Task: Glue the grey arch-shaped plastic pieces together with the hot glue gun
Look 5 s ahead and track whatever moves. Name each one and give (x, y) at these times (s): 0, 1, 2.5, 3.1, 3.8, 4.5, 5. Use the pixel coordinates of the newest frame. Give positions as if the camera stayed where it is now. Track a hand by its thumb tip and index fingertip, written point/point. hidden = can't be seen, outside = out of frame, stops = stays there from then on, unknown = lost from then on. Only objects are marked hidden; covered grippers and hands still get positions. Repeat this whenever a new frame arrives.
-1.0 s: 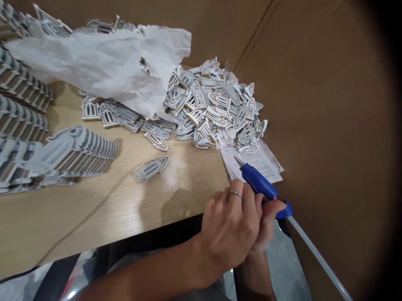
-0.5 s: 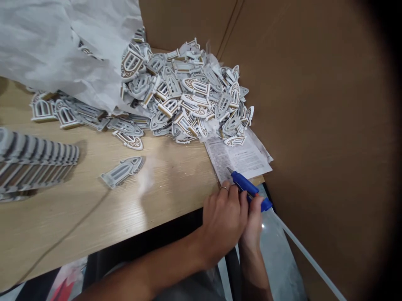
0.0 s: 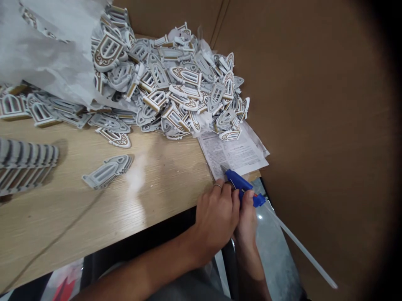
left hand: (234, 192)/(233, 194) (221, 190)/(226, 191) (229, 205)/(237, 195) (225, 206)/(237, 207) (219, 205)/(229, 210) stops

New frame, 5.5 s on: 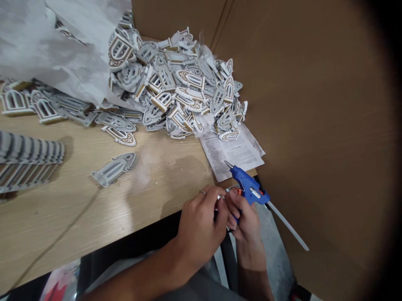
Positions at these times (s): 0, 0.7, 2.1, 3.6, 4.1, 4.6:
blue hot glue gun: (248, 183) (251, 185) (243, 156) (186, 49) (156, 105) (189, 107)
grey arch-shaped plastic piece: (222, 195) (223, 195) (210, 210) hidden hidden hidden
left hand: (220, 199)/(228, 202) (220, 200)/(227, 203) (206, 199)/(213, 200) unknown
right hand: (231, 189)/(235, 207) (231, 186)/(239, 216) (229, 162)/(246, 179) (141, 72)/(173, 93) (151, 118)/(155, 117) (164, 107)/(172, 107)

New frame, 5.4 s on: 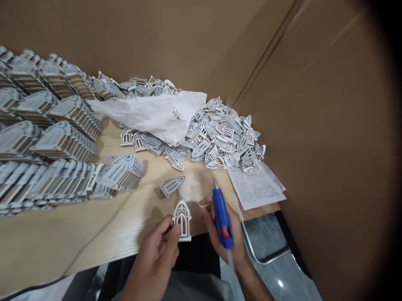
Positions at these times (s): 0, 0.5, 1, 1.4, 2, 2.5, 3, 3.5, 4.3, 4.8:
blue hot glue gun: (222, 217) (200, 191) (232, 191) (252, 208) (254, 212) (239, 209) (234, 208) (224, 207) (231, 207) (222, 211)
grey arch-shaped plastic piece: (182, 222) (164, 223) (194, 211) (207, 202) (212, 202) (209, 202) (208, 202) (204, 200) (193, 200) (192, 199)
small translucent plastic film: hidden hidden (207, 189) (220, 201) (223, 201) (213, 206) (210, 205) (205, 203) (194, 201) (193, 201)
left hand: (186, 223)/(180, 237) (173, 225)/(172, 223) (199, 211)/(199, 221) (214, 200)/(213, 206) (217, 200)/(216, 211) (213, 203)/(213, 205) (212, 204)/(214, 206) (212, 210)/(212, 204) (206, 204)/(197, 206) (204, 204)/(194, 201)
right hand: (204, 209)/(204, 206) (192, 201)/(196, 200) (215, 190)/(218, 192) (227, 203)/(229, 201) (228, 206)/(233, 206) (219, 208)/(224, 208) (216, 205)/(222, 209) (210, 207)/(217, 209) (232, 216)/(214, 213) (219, 218)/(212, 229)

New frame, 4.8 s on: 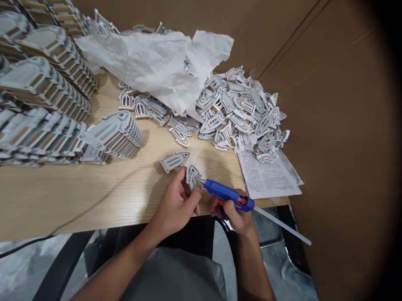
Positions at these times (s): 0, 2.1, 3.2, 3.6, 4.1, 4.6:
blue hot glue gun: (227, 195) (258, 202) (233, 198) stops
left hand: (207, 185)/(197, 181) (204, 185)/(199, 183) (202, 183)/(200, 189) stops
right hand: (224, 202)/(212, 212) (250, 204)/(234, 205) (213, 202)/(213, 204) (208, 201)/(215, 209) (208, 198)/(223, 218) (210, 196)/(222, 217)

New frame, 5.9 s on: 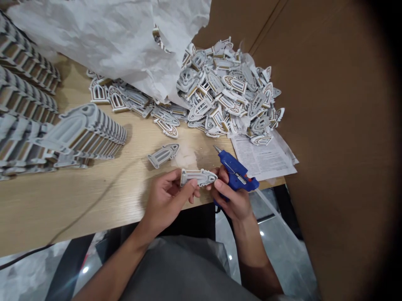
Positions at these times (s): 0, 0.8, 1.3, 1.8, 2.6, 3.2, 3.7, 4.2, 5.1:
blue hot glue gun: (236, 171) (237, 167) (242, 171) (264, 175) (260, 181) (251, 185) (249, 184) (246, 178) (250, 179)
grey arch-shaped plastic piece: (199, 177) (200, 182) (200, 186) (201, 190) (196, 190) (197, 192) (196, 193) (195, 191) (191, 190)
small translucent plastic film: (197, 177) (199, 183) (198, 187) (196, 188) (194, 191) (195, 193) (194, 194) (193, 193) (189, 191)
left hand: (200, 179)/(200, 184) (191, 189)/(198, 178) (191, 192)/(196, 182) (194, 198)/(198, 188) (187, 198)/(190, 185) (187, 199)/(193, 187) (190, 203)/(191, 187) (184, 199)/(191, 187) (184, 198)/(186, 183)
right hand: (214, 180)/(224, 184) (218, 175)/(227, 180) (216, 182)/(227, 182) (227, 178)/(242, 186) (225, 184)/(237, 188) (214, 186)/(230, 192) (215, 183)/(229, 190) (213, 180)/(221, 185) (218, 176)/(229, 184)

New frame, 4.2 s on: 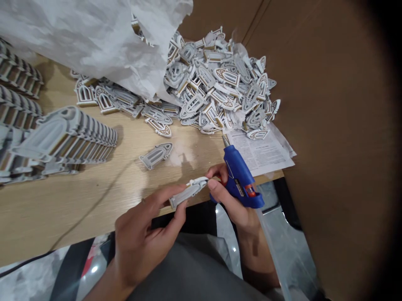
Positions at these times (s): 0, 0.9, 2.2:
grey arch-shaped plastic piece: (189, 191) (185, 190) (172, 191)
small translucent plastic film: (187, 193) (183, 192) (170, 192)
left hand: (178, 200)/(184, 188) (179, 199)/(179, 184) (167, 201)/(164, 183)
right hand: (207, 179)/(216, 183) (212, 174)/(224, 182) (213, 175)/(220, 181)

